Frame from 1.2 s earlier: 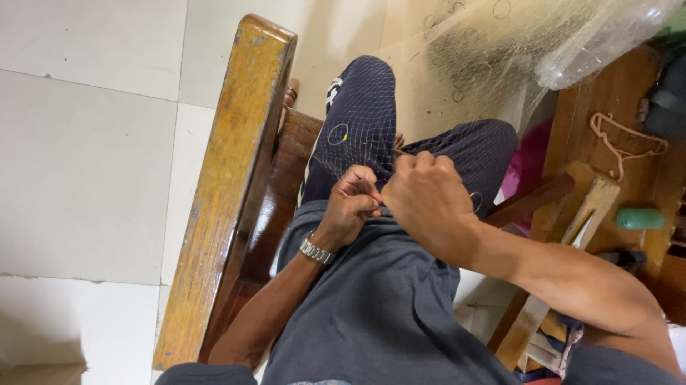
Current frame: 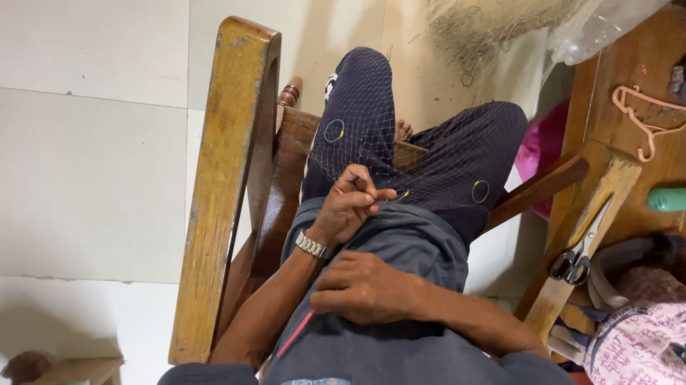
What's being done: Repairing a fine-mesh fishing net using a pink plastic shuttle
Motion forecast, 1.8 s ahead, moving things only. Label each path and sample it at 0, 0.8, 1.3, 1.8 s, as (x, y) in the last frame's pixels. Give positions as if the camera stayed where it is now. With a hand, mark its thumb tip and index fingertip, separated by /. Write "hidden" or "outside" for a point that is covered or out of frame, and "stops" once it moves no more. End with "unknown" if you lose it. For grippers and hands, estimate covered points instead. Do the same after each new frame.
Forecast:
pink plastic netting shuttle: (297, 333) (271, 367) (297, 371) (296, 359)
left hand: (373, 197)/(366, 182) (371, 185)/(363, 175) (371, 192)/(365, 188) (377, 166)/(371, 178)
right hand: (322, 295)/(316, 304) (299, 350)/(293, 341) (312, 363)/(308, 358) (320, 346)/(316, 340)

